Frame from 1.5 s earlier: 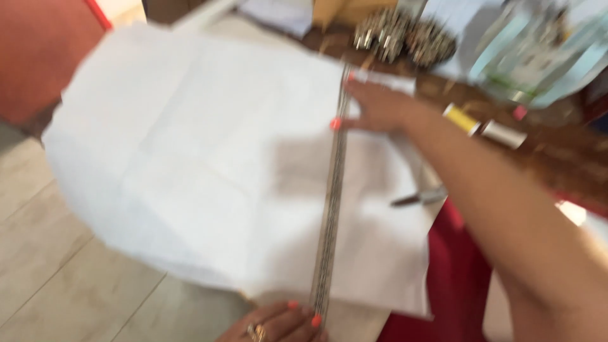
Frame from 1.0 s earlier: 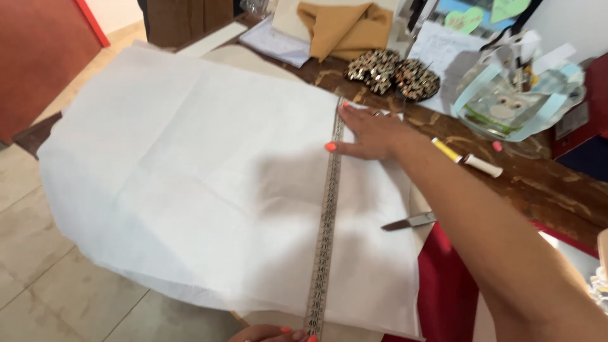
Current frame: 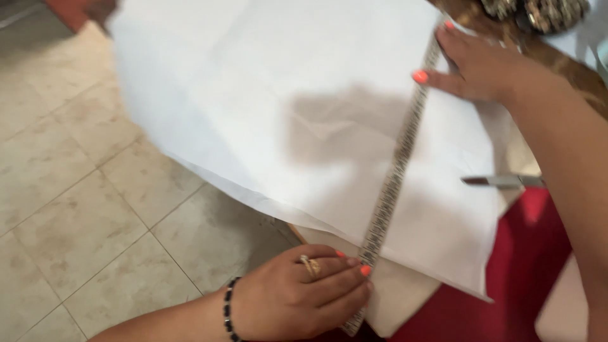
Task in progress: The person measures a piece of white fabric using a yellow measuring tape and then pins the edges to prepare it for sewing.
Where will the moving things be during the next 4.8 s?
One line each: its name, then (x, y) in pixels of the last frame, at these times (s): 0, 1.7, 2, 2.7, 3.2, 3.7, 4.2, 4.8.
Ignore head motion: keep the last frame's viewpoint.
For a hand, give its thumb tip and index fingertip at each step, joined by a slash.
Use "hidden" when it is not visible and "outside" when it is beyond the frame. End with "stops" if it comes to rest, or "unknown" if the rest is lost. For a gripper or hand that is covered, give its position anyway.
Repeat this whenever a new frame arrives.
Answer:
white fabric piece: (285, 114) (285, 114) (285, 114) (285, 114) (301, 90) (287, 88) (285, 94) (292, 90)
right hand: (417, 74)/(439, 25) outside unknown

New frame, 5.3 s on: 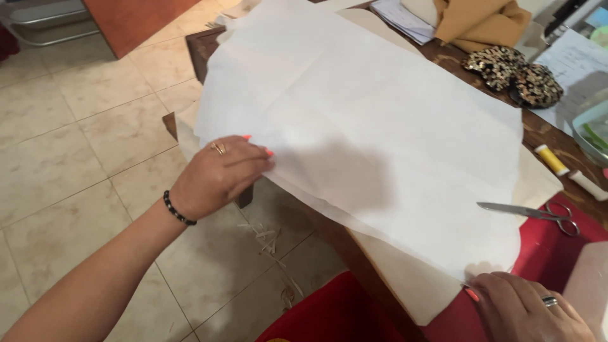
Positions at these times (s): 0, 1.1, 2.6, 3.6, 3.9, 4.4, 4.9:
white fabric piece: (356, 143) (366, 136) (381, 81) (358, 70) (355, 100) (361, 97) outside
left hand: (261, 170)/(272, 163) (209, 70)/(200, 66) outside (397, 60)/(412, 33) (409, 72)/(414, 46) (393, 30)/(380, 15) outside
right hand: (480, 280)/(480, 277) (476, 286)/(472, 274) (451, 316)/(459, 273) (406, 44)/(428, 36) (424, 90)/(460, 78) (485, 107)/(529, 124) outside

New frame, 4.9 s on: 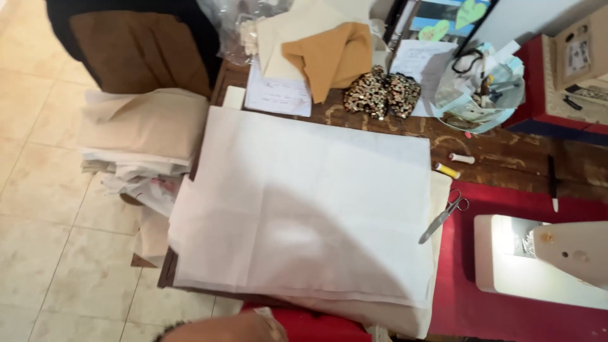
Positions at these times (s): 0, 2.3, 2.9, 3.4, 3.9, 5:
white fabric piece: (304, 209) (292, 186) (315, 215) (312, 234) (306, 264) (306, 264)
beige fabric piece with center seam: (389, 316) hidden hidden (344, 201) (303, 221) (328, 194)
left hand: outside (224, 144)/(198, 114) (351, 286)/(352, 235) (225, 202)/(223, 172) (231, 148)/(217, 160) (241, 161)/(244, 134)

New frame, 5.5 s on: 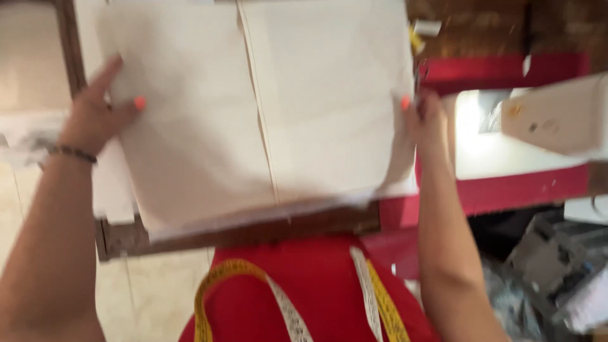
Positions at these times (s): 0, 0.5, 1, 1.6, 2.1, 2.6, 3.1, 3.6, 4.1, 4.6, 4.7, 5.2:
white fabric piece: (275, 215) (275, 215) (275, 215) (275, 215) (275, 215) (275, 215) (275, 215) (275, 215) (275, 215) (275, 215) (275, 215) (293, 220)
beige fabric piece with center seam: (261, 105) (262, 136) (264, 130) (264, 124) (260, 125) (265, 121) (266, 125) (265, 133) (262, 132) (263, 133) stops
left hand: (140, 107)/(124, 70) (140, 106)/(140, 101) (143, 106)/(132, 79) (125, 97)/(116, 47) (135, 56)/(124, 29) (126, 56)/(133, 31) (146, 115)/(139, 93) (164, 203)/(156, 175) (151, 228)/(145, 212) (279, 223)/(280, 214) (279, 217)/(281, 211) (274, 208)/(283, 202)
right hand: (405, 105)/(414, 101) (395, 138)/(399, 135) (398, 132)/(401, 131) (395, 131)/(401, 133) (397, 140)/(408, 133) (405, 137)/(407, 142) (404, 168)/(417, 160) (399, 180)/(411, 174) (394, 186)/(412, 174) (305, 222)/(298, 207) (305, 226)/(300, 213) (311, 226)/(310, 218)

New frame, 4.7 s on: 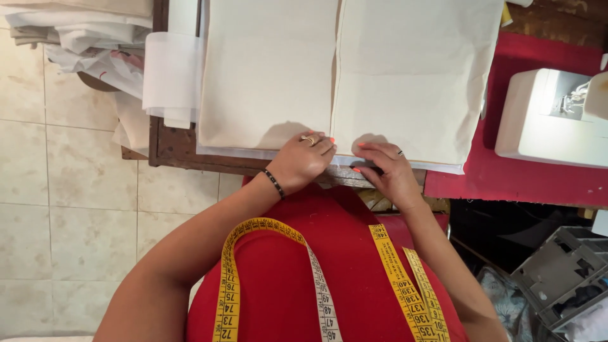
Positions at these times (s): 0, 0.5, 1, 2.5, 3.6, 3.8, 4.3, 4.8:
white fabric piece: (342, 161) (348, 158) (361, 161) (317, 157) (285, 157) (284, 156) (403, 144) (332, 61)
beige fabric piece with center seam: (336, 62) (334, 63) (329, 69) (324, 63) (310, 63) (311, 57) (322, 57) (343, 29)
left hand: (330, 155)/(333, 149) (330, 143)/(339, 138) (345, 172)/(355, 162) (377, 184)/(387, 165) (365, 185)/(384, 165) (365, 184)/(383, 165) (363, 180)/(384, 166) (366, 172)/(383, 159)
right hand: (356, 168)/(355, 152) (364, 167)/(366, 158) (373, 169)/(370, 159) (383, 156)/(392, 152) (453, 162)/(467, 163) (453, 161)/(467, 163) (477, 83)/(465, 74) (428, 50)/(428, 58)

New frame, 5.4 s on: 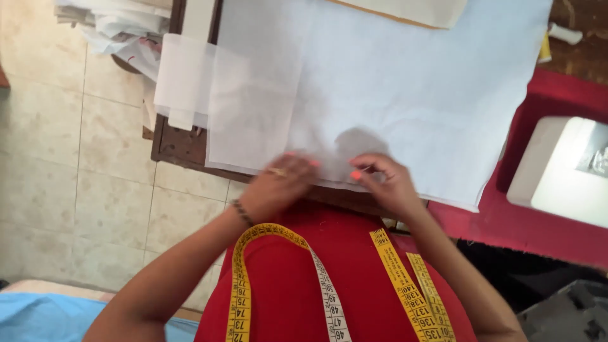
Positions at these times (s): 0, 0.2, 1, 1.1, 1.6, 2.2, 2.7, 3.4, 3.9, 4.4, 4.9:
white fabric piece: (371, 95) (366, 92) (368, 90) (370, 90) (369, 93) (341, 103) (340, 95) stops
heart-shaped patterned pincushion: outside outside outside outside outside outside outside (519, 22) (504, 33) (494, 42) (510, 38)
left hand: (313, 191)/(321, 178) (259, 176)/(262, 161) (211, 158)/(215, 150) (211, 154)/(213, 146) (219, 149)/(206, 146) (257, 121)/(254, 116) (404, 32)/(415, 2) (462, 76)/(479, 25) (466, 72)/(482, 27) (462, 73)/(480, 28) (466, 123)/(470, 119)
right hand: (355, 172)/(355, 159) (325, 190)/(326, 168) (247, 169)/(247, 162) (251, 166)/(252, 162) (254, 160)/(260, 157) (485, 55)/(483, 50) outside (494, 51)/(506, 39) (508, 49)/(510, 37) (535, 48)/(529, 48) (486, 116)/(481, 119)

